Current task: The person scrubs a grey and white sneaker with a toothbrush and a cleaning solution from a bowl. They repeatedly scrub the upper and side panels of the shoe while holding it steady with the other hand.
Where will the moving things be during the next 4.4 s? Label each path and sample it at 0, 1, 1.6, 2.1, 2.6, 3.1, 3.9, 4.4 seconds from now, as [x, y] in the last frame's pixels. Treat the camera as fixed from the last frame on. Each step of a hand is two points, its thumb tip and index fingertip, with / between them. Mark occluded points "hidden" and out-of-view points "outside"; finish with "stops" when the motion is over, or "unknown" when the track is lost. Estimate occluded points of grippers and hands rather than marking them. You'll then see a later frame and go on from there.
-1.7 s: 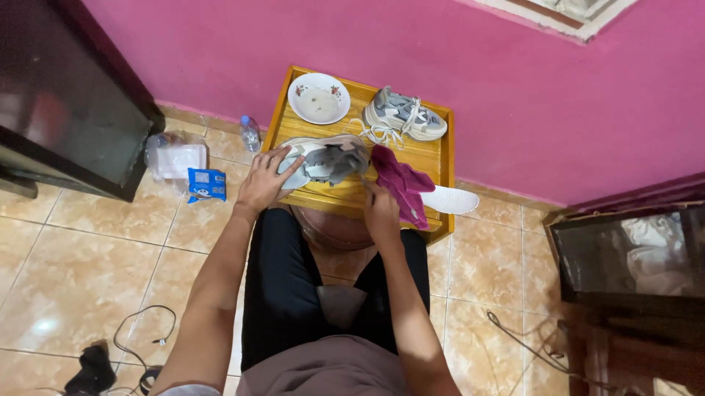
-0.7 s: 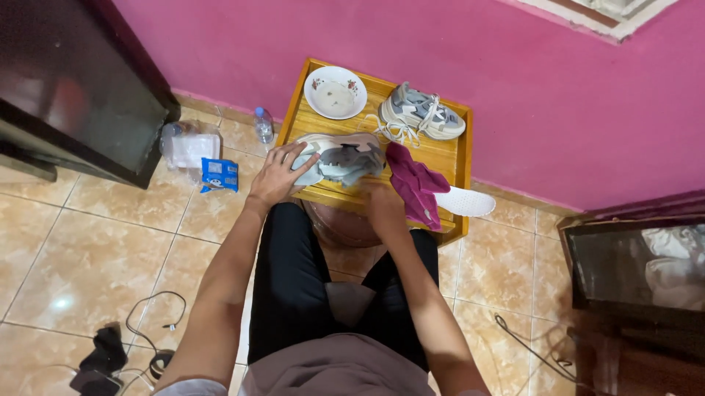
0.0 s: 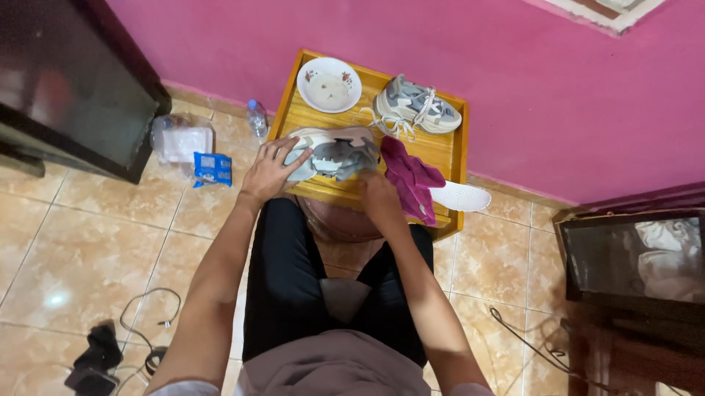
toothbrush: [358, 176] [346, 181] [341, 180] [367, 180] [366, 172] [375, 171] [350, 175] [334, 181]
right hand: [359, 181]/[356, 177] [351, 187]/[344, 182] [346, 189]/[342, 184] [372, 194]/[369, 191] [372, 183]/[369, 177] [374, 187]/[376, 181] [352, 186]/[348, 178] [342, 188]/[334, 179]

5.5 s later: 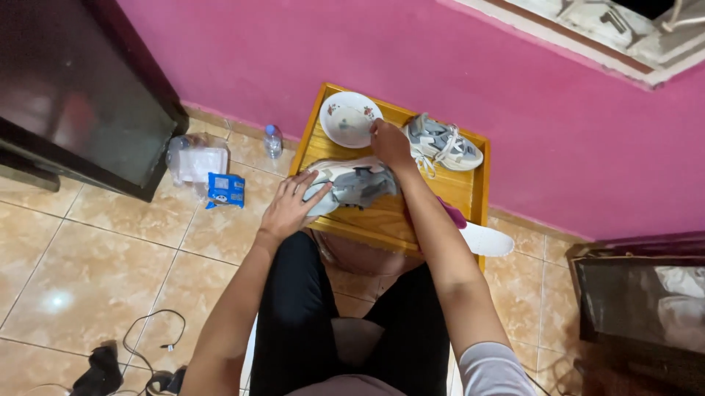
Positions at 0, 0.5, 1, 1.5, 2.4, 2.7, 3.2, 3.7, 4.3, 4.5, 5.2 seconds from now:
toothbrush: [362, 128] [394, 152] [361, 223] [354, 227] [362, 240] [362, 232] [352, 224] [392, 212] [369, 216] [378, 203] [343, 229]
left hand: [317, 215]/[331, 186] [315, 215]/[329, 187] [313, 218]/[330, 195] [312, 217]/[331, 196] [312, 214]/[330, 195] [311, 214]/[330, 195] [311, 215]/[330, 194] [311, 215]/[329, 192] [312, 213]/[328, 191] [314, 214]/[326, 186] [317, 215]/[312, 180]
right hand: [373, 135]/[373, 132] [403, 175]/[404, 164] [371, 231]/[364, 226] [361, 237]/[356, 230] [366, 250]/[365, 247] [367, 240]/[363, 232] [357, 236]/[350, 227] [387, 221]/[389, 217] [371, 227]/[366, 216] [382, 219]/[376, 209] [347, 245]/[342, 230]

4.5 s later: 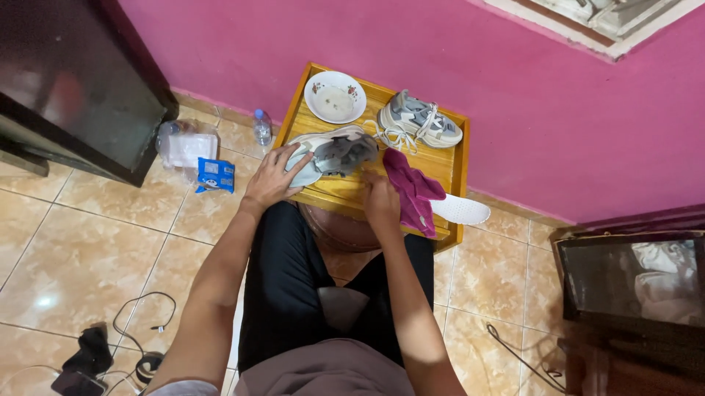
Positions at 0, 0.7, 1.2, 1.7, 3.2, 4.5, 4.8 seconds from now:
toothbrush: [362, 172] [328, 192] [317, 191] [299, 194] [305, 202] [307, 207] [331, 214]
left hand: [302, 185]/[313, 155] [304, 184]/[299, 148] [305, 186]/[293, 151] [308, 188]/[291, 143] [302, 180]/[297, 153] [298, 198]/[306, 151] [300, 179]/[305, 152]
right hand: [366, 186]/[362, 178] [332, 207]/[327, 193] [324, 212]/[319, 193] [305, 214]/[298, 199] [315, 225]/[310, 209] [321, 230]/[319, 216] [333, 226]/[332, 222]

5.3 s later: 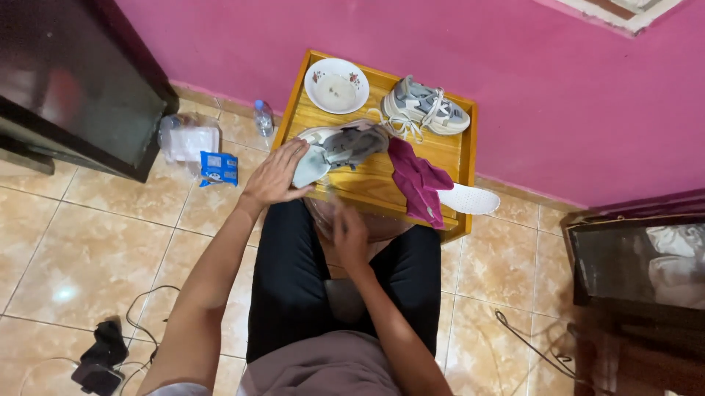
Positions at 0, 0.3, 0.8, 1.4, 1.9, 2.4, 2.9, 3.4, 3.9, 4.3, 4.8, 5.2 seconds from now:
toothbrush: [333, 198] [345, 186] [358, 199] [365, 187] [354, 193] [371, 190] [369, 180] [365, 175] [350, 183] [343, 180] [354, 177] [383, 173]
right hand: [334, 211]/[330, 199] [345, 206]/[345, 186] [364, 222]/[365, 211] [363, 190]/[362, 184] [356, 198]/[353, 188] [373, 199]/[373, 183] [374, 190]/[369, 180] [364, 183]/[361, 174] [356, 191]/[350, 182] [345, 185]/[337, 177] [360, 186]/[351, 177] [384, 178]/[380, 178]

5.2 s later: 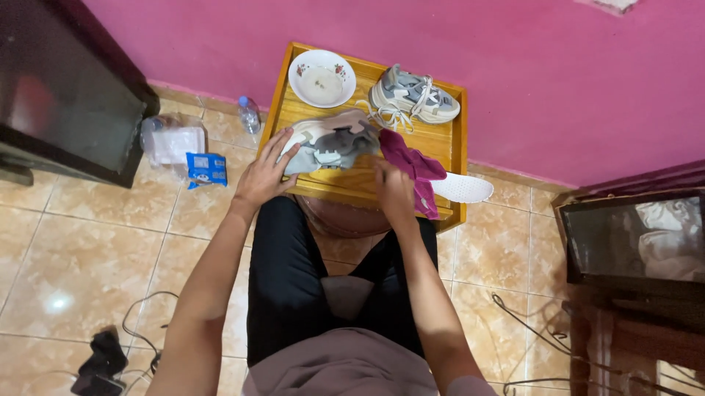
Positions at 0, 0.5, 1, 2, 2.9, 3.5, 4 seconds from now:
toothbrush: [376, 163] [370, 160] [349, 172] [355, 171] [354, 166] [369, 163] [361, 178]
right hand: [377, 168]/[373, 168] [370, 167]/[368, 172] [349, 178]/[343, 175] [360, 182]/[351, 171] [358, 171]/[349, 165] [375, 174]/[369, 163] [361, 183]/[354, 179]

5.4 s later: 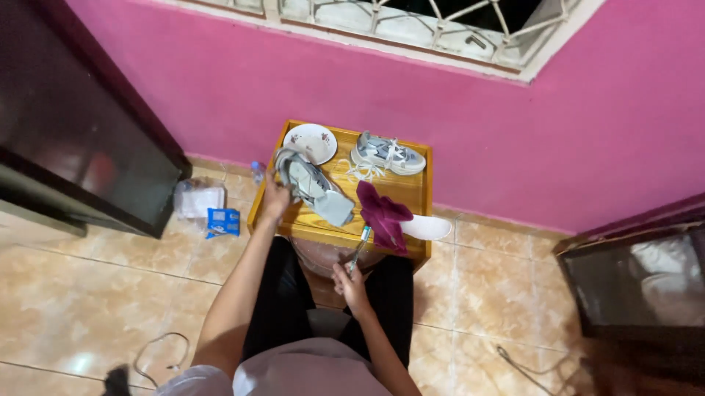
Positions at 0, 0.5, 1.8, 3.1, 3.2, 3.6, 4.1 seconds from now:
grey and white sneaker: [313, 188] [314, 206] [306, 197] [309, 192] [313, 193] [320, 198] [323, 203]
toothbrush: [358, 250] [361, 214] [352, 193] [336, 141] [342, 159] [333, 222] [331, 227]
left hand: [290, 182]/[275, 167] [308, 216]/[265, 196] [288, 214]/[282, 204] [279, 220]/[282, 180] [279, 221]/[284, 182] [287, 223]/[295, 192] [285, 224]/[298, 201]
right hand: [335, 264]/[341, 269] [339, 220]/[346, 225] [338, 209]/[353, 208] [341, 152]/[345, 149] [353, 172]/[354, 171] [337, 235]/[336, 228] [328, 234]/[328, 227]

